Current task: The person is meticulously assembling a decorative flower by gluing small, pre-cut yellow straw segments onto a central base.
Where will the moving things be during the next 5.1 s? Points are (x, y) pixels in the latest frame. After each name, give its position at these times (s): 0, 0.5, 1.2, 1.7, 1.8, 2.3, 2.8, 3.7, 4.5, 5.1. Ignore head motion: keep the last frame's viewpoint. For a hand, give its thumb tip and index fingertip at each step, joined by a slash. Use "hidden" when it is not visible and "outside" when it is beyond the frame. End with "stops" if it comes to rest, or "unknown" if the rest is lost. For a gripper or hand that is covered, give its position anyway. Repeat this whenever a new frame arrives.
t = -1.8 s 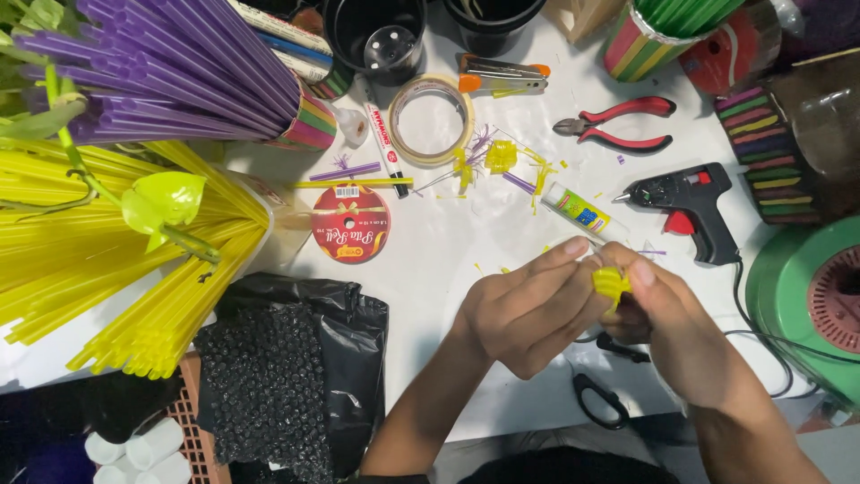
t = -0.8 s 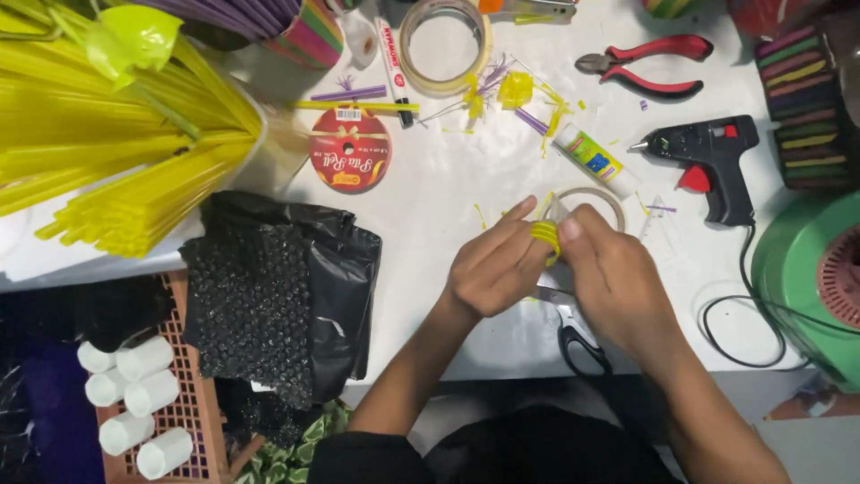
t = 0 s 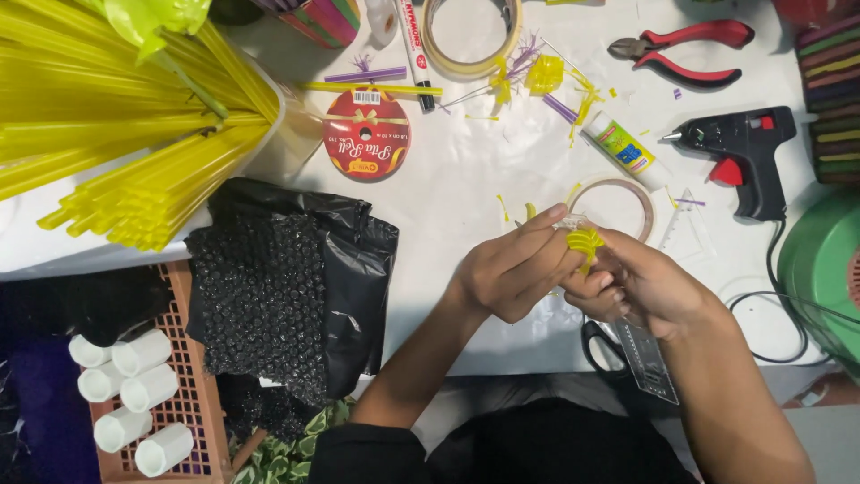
yellow straw flower: (585, 245) (578, 243) (584, 257) (565, 242) (564, 242) (575, 246) (571, 245) (571, 250) (565, 247) (575, 251)
clear plastic ruler: (621, 312) (642, 288) (609, 326) (616, 286) (612, 291) (606, 320) (633, 322) (609, 305) (606, 309) (605, 325)
left hand: (581, 257)/(588, 250) (561, 236)/(553, 253) (570, 260)/(570, 263) (572, 236)/(573, 240) (567, 238)/(565, 243) (572, 255)/(573, 249) (556, 236)/(556, 244) (570, 240)/(571, 248) (567, 243)/(569, 250) (564, 239)/(560, 250)
right hand: (588, 222)/(591, 286) (617, 248)/(613, 257) (608, 218)/(596, 285) (596, 226)/(589, 256) (596, 226)/(575, 265) (605, 226)/(576, 283) (639, 216)/(567, 255) (599, 225)/(561, 256) (589, 234)/(554, 279) (598, 219)/(567, 274)

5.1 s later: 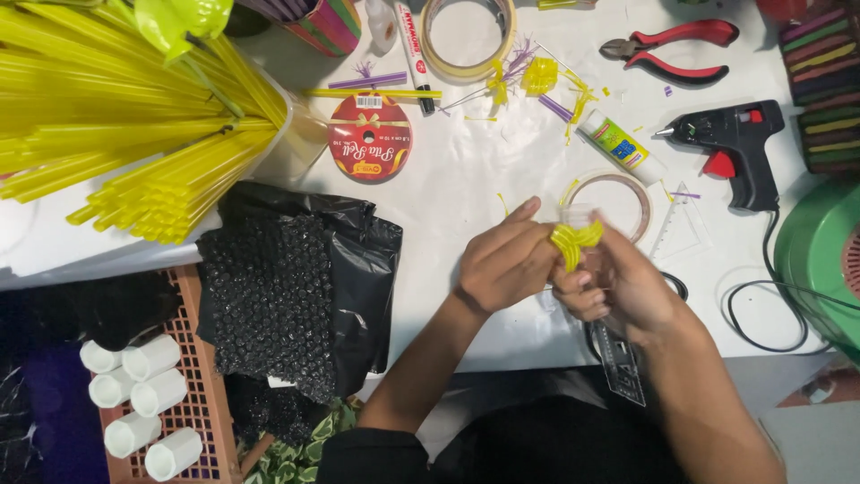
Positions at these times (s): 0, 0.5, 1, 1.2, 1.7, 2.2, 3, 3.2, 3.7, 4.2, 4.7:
yellow straw flower: (574, 241) (570, 246) (532, 186) (534, 186) (565, 211) (566, 211) (566, 216) (559, 222) (514, 201) (533, 208) (540, 220)
clear plastic ruler: (605, 309) (612, 299) (703, 235) (703, 249) (688, 254) stops
left hand: (562, 230)/(559, 240) (570, 236)/(571, 241) (520, 197)/(523, 192) (526, 197)/(525, 187) (553, 213)/(554, 204) (555, 215)/(557, 204) (561, 227)/(562, 206) (547, 232)/(555, 211) (500, 208)/(505, 193) (522, 204)/(534, 192) (529, 218)/(541, 204)
right hand: (595, 211)/(567, 267) (591, 232)/(556, 263) (657, 208)/(692, 176) (646, 215)/(669, 169) (587, 229)/(590, 217) (596, 227)/(585, 216) (583, 232)/(580, 225) (607, 232)/(612, 217) (536, 219)/(543, 224) (577, 243)/(592, 231) (571, 243)/(582, 226)

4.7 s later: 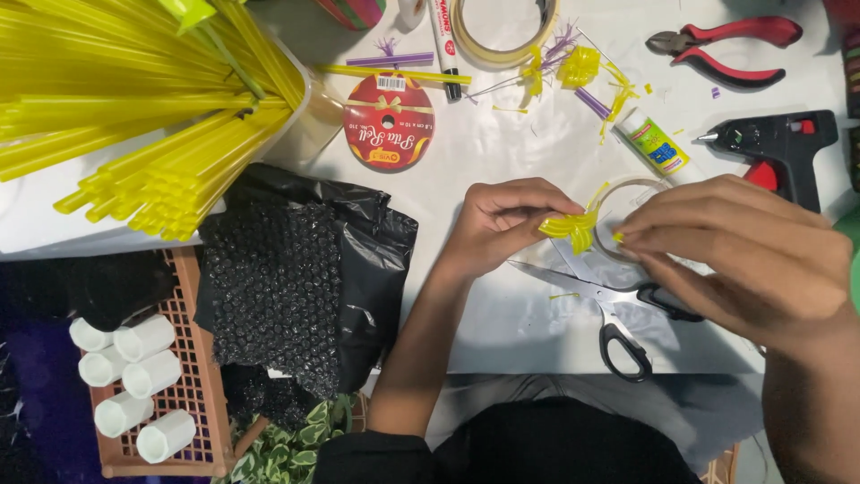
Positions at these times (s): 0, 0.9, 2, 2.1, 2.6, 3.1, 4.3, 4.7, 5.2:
yellow straw flower: (571, 227) (567, 206) (580, 212) (579, 212) (575, 209) (580, 205) (585, 207) (574, 224) (583, 219)
short yellow straw segment: (621, 238) hidden (642, 208) (640, 207) (634, 209) (633, 207) hidden hidden hidden
left hand: (559, 225)/(574, 210) (548, 200)/(563, 194) (563, 222)/(567, 206) (563, 222)/(568, 205) (565, 215)/(569, 202) (566, 214)/(567, 199) (564, 211)/(577, 205) (578, 216)/(574, 209) (567, 213)/(569, 197)
right hand: (614, 259)/(630, 244) (607, 229)/(601, 202) (601, 209)/(607, 205) (597, 208)/(603, 201) (605, 209)/(600, 198) (608, 208)/(594, 196) (612, 222)/(584, 211) (605, 228)/(572, 211) (583, 207)/(574, 189)

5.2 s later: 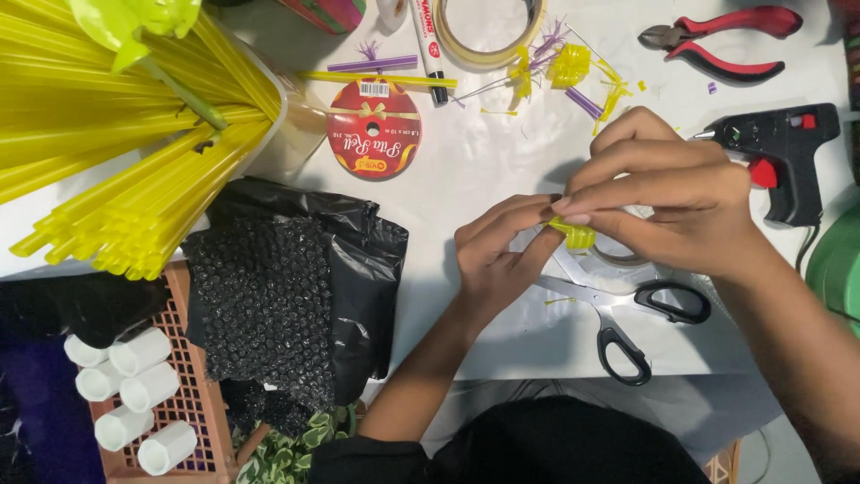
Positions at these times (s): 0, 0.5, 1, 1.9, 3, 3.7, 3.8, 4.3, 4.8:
yellow straw flower: (574, 231) (571, 213) (560, 210) (582, 224) (538, 194) (563, 221) (570, 228) (583, 237) (581, 224)
short yellow straw segment: hidden hidden hidden hidden (562, 226) (646, 226) (669, 236) (636, 245) (628, 230)
left hand: (558, 222)/(559, 207) (545, 219)/(559, 207) (555, 214)/(558, 207) (564, 221)/(572, 219) (518, 203)/(524, 188) (538, 219)/(549, 212) (547, 226)/(555, 222) (565, 239)/(565, 232) (561, 230)/(565, 219)
right hand: (573, 221)/(562, 203) (614, 209)/(620, 201) (568, 226)/(568, 212) (594, 222)/(606, 198) (562, 221)/(573, 207) (612, 219)/(620, 208) (635, 223)/(653, 218) (618, 272)/(619, 250) (613, 252)/(599, 236)

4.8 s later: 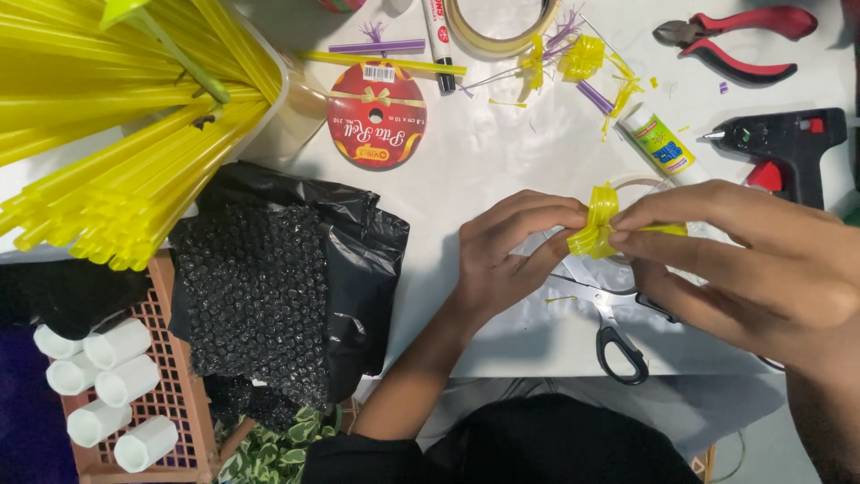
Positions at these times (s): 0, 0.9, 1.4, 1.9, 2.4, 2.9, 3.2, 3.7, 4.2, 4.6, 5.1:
yellow straw flower: (597, 225) (593, 223) (589, 217) (591, 220) (587, 221) (575, 215) (585, 218) (590, 220) (587, 222) stops
short yellow straw segment: (653, 233) (644, 227) (638, 227) (634, 220) (625, 217) (610, 216) stops
left hand: (574, 230)/(581, 219) (578, 232)/(574, 212) (582, 229)/(574, 214) (582, 229)/(577, 217) (579, 226)/(575, 216) (557, 220)/(564, 204) (559, 221)/(569, 213) (569, 220)/(575, 209) (571, 224)/(571, 214) (570, 224)/(569, 212) (565, 221)/(564, 210)
right hand: (636, 255)/(623, 238) (635, 236)/(638, 213) (630, 218)/(634, 202) (624, 212)/(645, 205) (621, 225)/(618, 211) (607, 213)/(599, 198) (614, 211)/(617, 204) (614, 219)/(609, 206) (610, 213)/(621, 210) (606, 215)/(610, 202) (604, 205)/(610, 199)

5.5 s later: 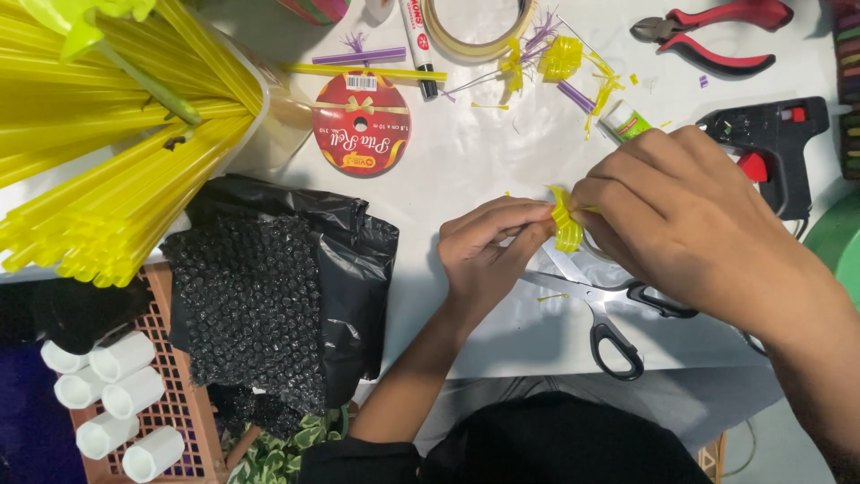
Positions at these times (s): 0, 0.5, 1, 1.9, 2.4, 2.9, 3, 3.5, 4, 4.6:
yellow straw flower: (566, 221) (572, 209) (590, 238) (606, 259) (604, 256) (595, 251) (595, 249) (591, 247) (595, 250) (587, 242)
left hand: (549, 221)/(547, 210) (558, 220)/(536, 209) (583, 253)/(582, 232) (567, 275)/(592, 260) (571, 274)/(595, 256) (561, 273)/(587, 247) (570, 262)/(584, 242) (567, 262)/(578, 242) (570, 267)/(585, 248) (566, 260)/(578, 243)
right hand: (583, 201)/(588, 196) (595, 208)/(603, 204) (617, 250)/(610, 227) (634, 282)/(632, 253) (625, 260)/(620, 242) (617, 259)/(615, 242) (621, 262)/(616, 245) (614, 250)/(620, 240) (616, 263)/(639, 243) (621, 242)/(617, 232)

